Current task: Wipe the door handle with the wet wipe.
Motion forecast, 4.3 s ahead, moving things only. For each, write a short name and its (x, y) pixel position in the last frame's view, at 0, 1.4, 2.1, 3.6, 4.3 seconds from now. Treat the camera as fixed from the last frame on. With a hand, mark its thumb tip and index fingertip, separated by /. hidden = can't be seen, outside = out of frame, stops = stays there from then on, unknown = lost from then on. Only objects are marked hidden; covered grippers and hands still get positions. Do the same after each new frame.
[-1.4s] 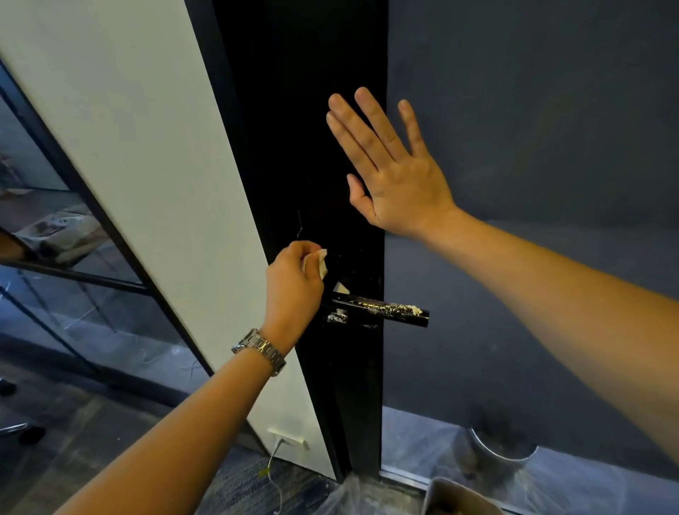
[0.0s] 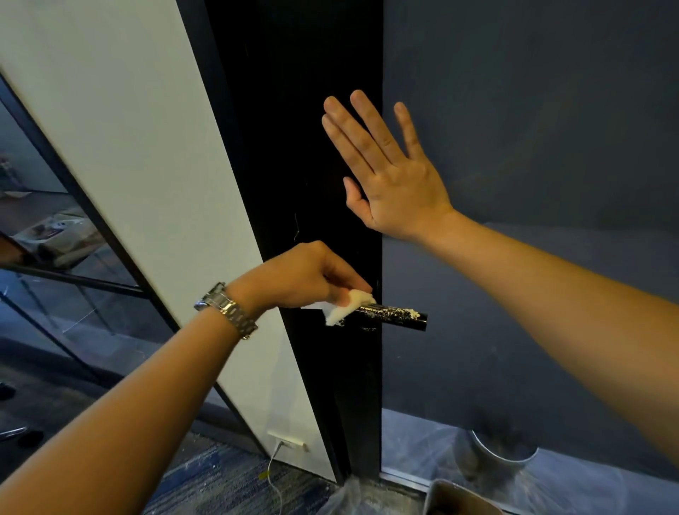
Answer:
white wet wipe: (348, 305) (391, 315) (410, 318) (422, 336) (371, 330)
left hand: (352, 296)/(370, 286) (397, 314)/(405, 301) (411, 319)/(419, 304) (433, 313)/(437, 310) (406, 299)/(363, 313)

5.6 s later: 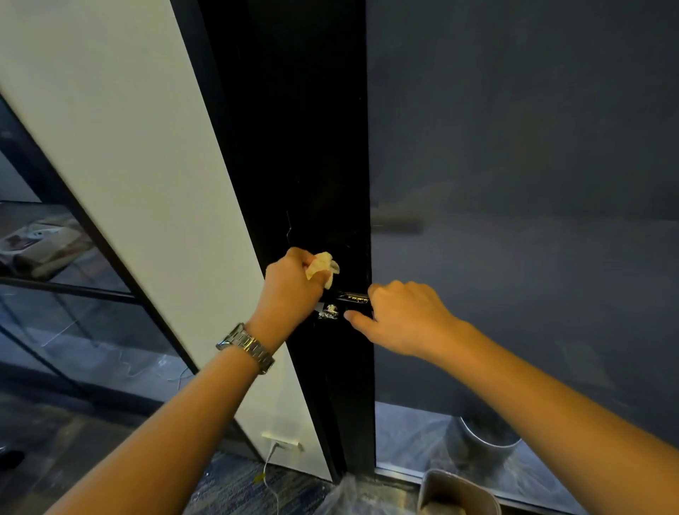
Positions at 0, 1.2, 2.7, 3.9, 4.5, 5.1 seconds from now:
white wet wipe: (323, 268) (345, 258) (370, 268) (308, 256) (346, 261) (349, 265)
left hand: (324, 266)/(316, 262) (339, 264)/(341, 257) (346, 274)/(363, 270) (303, 257)/(308, 245) (321, 271)/(342, 256) (321, 273)/(345, 263)
right hand: (342, 308)/(372, 308) (340, 306)/(370, 311) (343, 301)/(365, 301) (342, 304)/(357, 300) (343, 302)/(359, 296) (343, 303)/(356, 294)

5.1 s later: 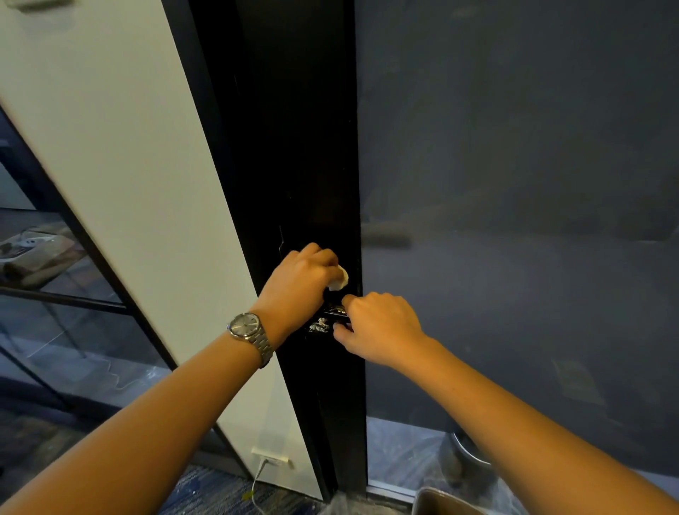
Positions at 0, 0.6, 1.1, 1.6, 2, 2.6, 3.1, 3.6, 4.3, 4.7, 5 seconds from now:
white wet wipe: (341, 279) (298, 274) (305, 269) (311, 263) (306, 266) (307, 325) (302, 310) (314, 261) (312, 281) (324, 293) (317, 282)
left hand: (313, 286)/(336, 277) (298, 274)/(299, 261) (300, 273)/(302, 252) (302, 265)/(306, 252) (296, 268)/(304, 251) (305, 283)/(309, 298) (299, 272)/(305, 280) (315, 252)/(311, 250) (321, 277)/(315, 278) (344, 266)/(350, 269) (324, 263)/(338, 257)
right hand: (333, 316)/(347, 308) (333, 317)/(345, 309) (333, 316)/(347, 311) (335, 315)/(349, 310) (332, 316)/(347, 310) (332, 317)/(347, 315) (333, 316)/(346, 310) (333, 315)/(345, 308) (316, 308)/(343, 304) (328, 296)/(333, 277) (330, 291)/(340, 286)

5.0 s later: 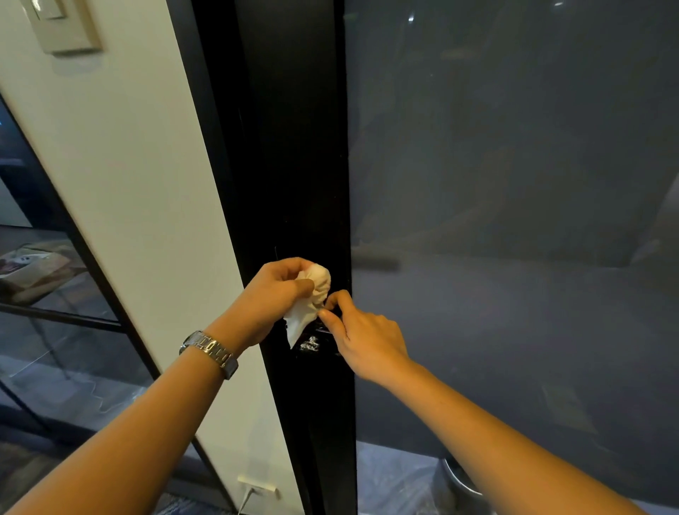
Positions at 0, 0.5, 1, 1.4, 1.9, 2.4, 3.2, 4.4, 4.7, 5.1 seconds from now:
white wet wipe: (308, 301) (298, 327) (288, 326) (274, 308) (268, 346) (279, 343) (314, 344) (304, 341) (317, 348) (309, 343)
left hand: (314, 282)/(328, 277) (324, 303)/(324, 297) (282, 325)/(269, 322) (252, 293)/(257, 293) (259, 322)/(258, 335) (272, 316)/(276, 335) (309, 344)/(318, 342) (299, 344)/(305, 334) (312, 348)/(320, 342) (313, 348)/(317, 331)
right hand: (319, 309)/(329, 305) (312, 315)/(306, 302) (325, 316)/(330, 327) (323, 325)/(332, 321) (330, 355)/(348, 349) (345, 319)/(344, 349) (340, 316)/(346, 345) (342, 315)/(348, 344) stops

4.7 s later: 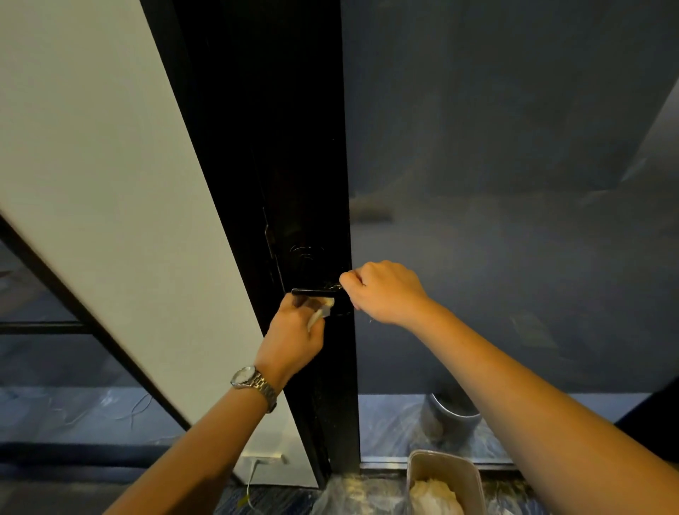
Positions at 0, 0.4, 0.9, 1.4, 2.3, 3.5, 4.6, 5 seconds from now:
white wet wipe: (320, 311) (312, 307) (334, 319) (343, 331) (336, 317) (345, 328) (332, 347) (336, 336)
left hand: (317, 312)/(322, 305) (318, 312)/(317, 294) (347, 331)/(336, 304) (326, 319)/(325, 304) (304, 302)/(307, 304) (328, 311)/(322, 301) (327, 316)/(326, 311) (311, 301)/(311, 291)

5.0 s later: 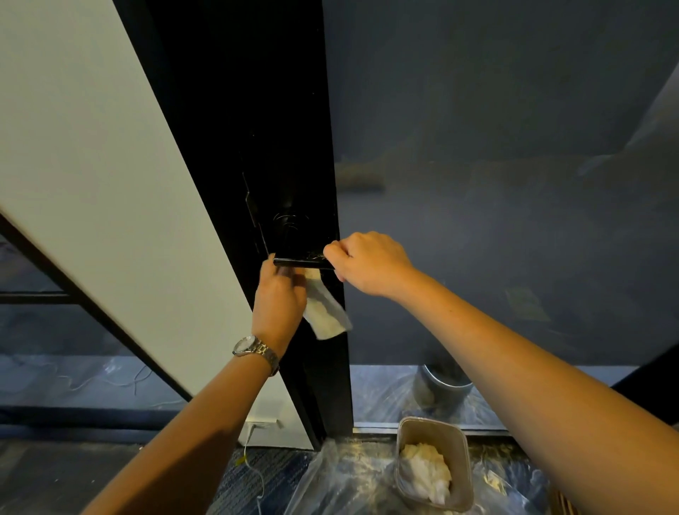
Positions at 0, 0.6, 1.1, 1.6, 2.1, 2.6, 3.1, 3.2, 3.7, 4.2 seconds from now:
white wet wipe: (323, 308) (321, 311) (321, 323) (327, 304) (322, 310) (310, 275) (315, 284) (311, 282) (305, 298) (304, 297)
left hand: (297, 272)/(298, 262) (304, 314)/(313, 285) (301, 320)/(319, 290) (310, 302)/(313, 275) (309, 307)/(320, 278) (306, 272)/(286, 270) (293, 286)/(294, 281) (292, 287)/(294, 282) (281, 295)/(289, 290) (298, 277)/(295, 271)

